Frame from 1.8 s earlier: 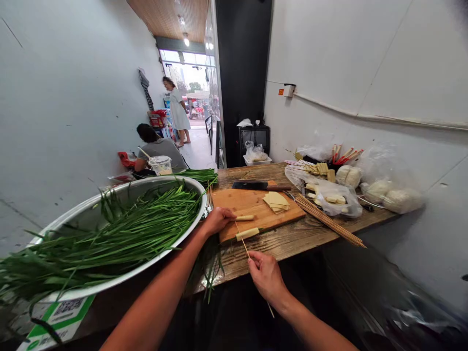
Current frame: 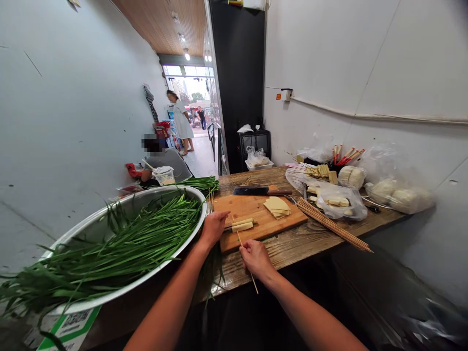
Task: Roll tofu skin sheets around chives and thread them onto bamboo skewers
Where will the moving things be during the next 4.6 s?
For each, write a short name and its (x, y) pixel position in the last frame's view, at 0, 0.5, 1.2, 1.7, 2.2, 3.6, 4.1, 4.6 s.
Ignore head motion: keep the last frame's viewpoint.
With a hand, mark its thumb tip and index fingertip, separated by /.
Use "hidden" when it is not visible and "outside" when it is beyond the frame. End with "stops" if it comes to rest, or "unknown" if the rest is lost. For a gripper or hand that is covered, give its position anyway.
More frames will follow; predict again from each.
bamboo skewer: (246, 258) (251, 252) (249, 254) (252, 254) (254, 251) (268, 220) stops
tofu skin roll with chives: (243, 227) (244, 224) (243, 224) (243, 224) (242, 222) (256, 204) stops
tofu skin roll with chives: (243, 222) (243, 219) (242, 219) (242, 220) (241, 218) (256, 201) stops
left hand: (228, 218)/(233, 215) (236, 229)/(238, 221) (236, 227)/(239, 223) (232, 221)/(235, 221) (235, 219)/(239, 220) (237, 214)/(241, 212) (242, 231)/(247, 230) (226, 220)/(229, 209)
right hand: (242, 247)/(239, 253) (247, 243)/(245, 249) (257, 220)/(252, 220) (250, 236)/(251, 239) (248, 241)/(245, 239) (280, 207)/(278, 205) (283, 199)/(281, 202) (246, 208)/(247, 211)

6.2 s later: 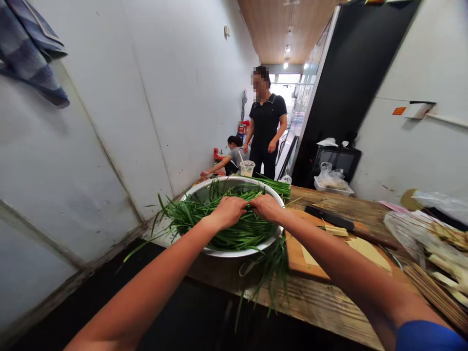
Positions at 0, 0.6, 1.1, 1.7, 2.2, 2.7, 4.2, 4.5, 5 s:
small bunch of chives: (249, 202) (260, 203) (262, 204) (264, 204) (283, 200) (285, 203) (290, 209) (292, 208) (341, 216)
right hand: (254, 209)/(253, 210) (272, 207)/(270, 208) (273, 206)/(270, 209) (279, 206)/(274, 206) (287, 204)/(282, 199) (292, 203)/(285, 200) (296, 211)/(295, 215) (294, 218)/(296, 213) (348, 224)/(349, 230)

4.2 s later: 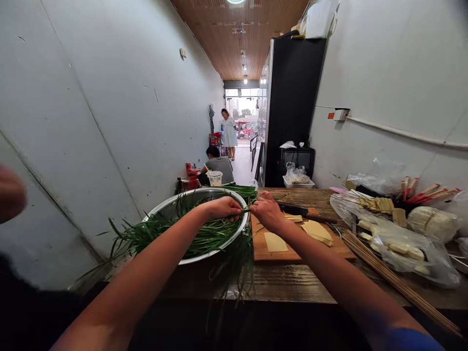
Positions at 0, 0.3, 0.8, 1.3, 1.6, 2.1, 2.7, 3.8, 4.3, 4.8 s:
small bunch of chives: (246, 210) (247, 209) (279, 207) (301, 214) (289, 221) (287, 217) (279, 232) (281, 242) stops
left hand: (246, 214)/(241, 220) (245, 213)/(242, 219) (279, 209)/(273, 216) (288, 217)/(288, 222) (285, 217)/(286, 222) (287, 222)/(288, 228) (280, 233)/(285, 234) (277, 243)/(279, 249) (275, 245)/(277, 248) (278, 251)/(275, 252)
right hand: (252, 211)/(253, 215) (249, 217)/(252, 213) (285, 213)/(287, 217) (313, 206)/(309, 208) (298, 215)/(295, 217) (291, 216)/(288, 218) unknown

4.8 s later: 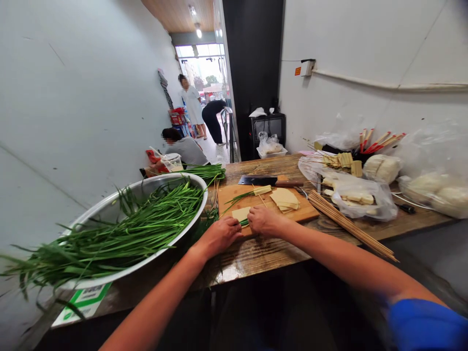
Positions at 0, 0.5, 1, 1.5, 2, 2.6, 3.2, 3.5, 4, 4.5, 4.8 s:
left hand: (242, 232)/(241, 233) (240, 224)/(241, 228) (236, 221)/(239, 224) (237, 220)/(239, 223) (236, 219)/(242, 221) (241, 223)/(242, 227) (240, 221)/(240, 223) stops
right hand: (251, 226)/(255, 226) (250, 223)/(254, 223) (249, 222)/(250, 224) (249, 220)/(251, 223) (250, 220)/(252, 222) (247, 216)/(248, 217) (244, 222)/(248, 226) (246, 223)/(248, 226) stops

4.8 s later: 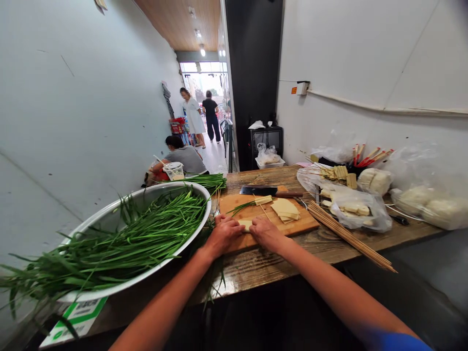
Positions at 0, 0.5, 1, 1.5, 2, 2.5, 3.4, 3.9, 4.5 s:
bamboo skewer: (265, 214) (265, 214) (265, 214) (269, 219) (273, 223) (267, 214) (252, 265) stops
tofu skin roll with chives: (263, 201) (263, 201) (263, 201) (263, 201) (263, 201) (260, 198) (255, 244) (252, 240) (252, 239)
tofu skin roll with chives: (263, 198) (263, 198) (263, 198) (263, 198) (263, 198) (260, 195) (254, 239) (252, 235) (251, 235)
left hand: (244, 231)/(244, 233) (243, 225)/(243, 232) (243, 225)/(243, 230) (244, 225)/(248, 226) (245, 221)/(247, 223) (243, 222)/(246, 222) stops
right hand: (252, 231)/(254, 234) (250, 231)/(250, 232) (249, 228)/(251, 228) (249, 223)/(253, 226) (266, 215)/(269, 217) (267, 211)/(264, 217) (259, 275)/(256, 270) (257, 272)/(251, 268) (256, 270)/(250, 268)

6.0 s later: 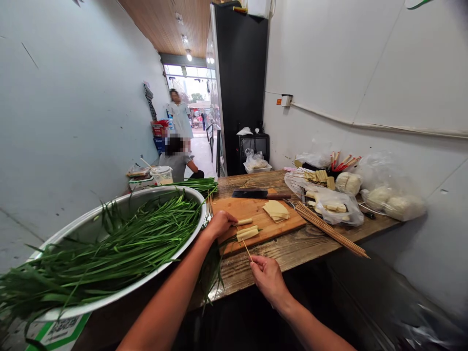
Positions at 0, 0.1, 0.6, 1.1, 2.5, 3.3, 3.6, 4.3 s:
bamboo skewer: (251, 259) (251, 259) (247, 259) (246, 258) (249, 218) (253, 223) stops
tofu skin roll with chives: (248, 235) (248, 234) (245, 229) (245, 227) (245, 204) stops
tofu skin roll with chives: (247, 230) (247, 229) (244, 225) (244, 223) (244, 201) stops
tofu skin sheet: (244, 221) (244, 222) (243, 220) (243, 219) (243, 198) stops
tofu skin sheet: hidden hidden (276, 208) (276, 208) (276, 208) (275, 199) (256, 192) (235, 228)
right hand: (251, 262)/(243, 263) (251, 261)/(243, 265) (246, 253)/(239, 258) (245, 254)/(238, 256) (257, 215)/(258, 217) (281, 197)/(279, 200) (261, 184)/(259, 190) (239, 245)/(235, 235)

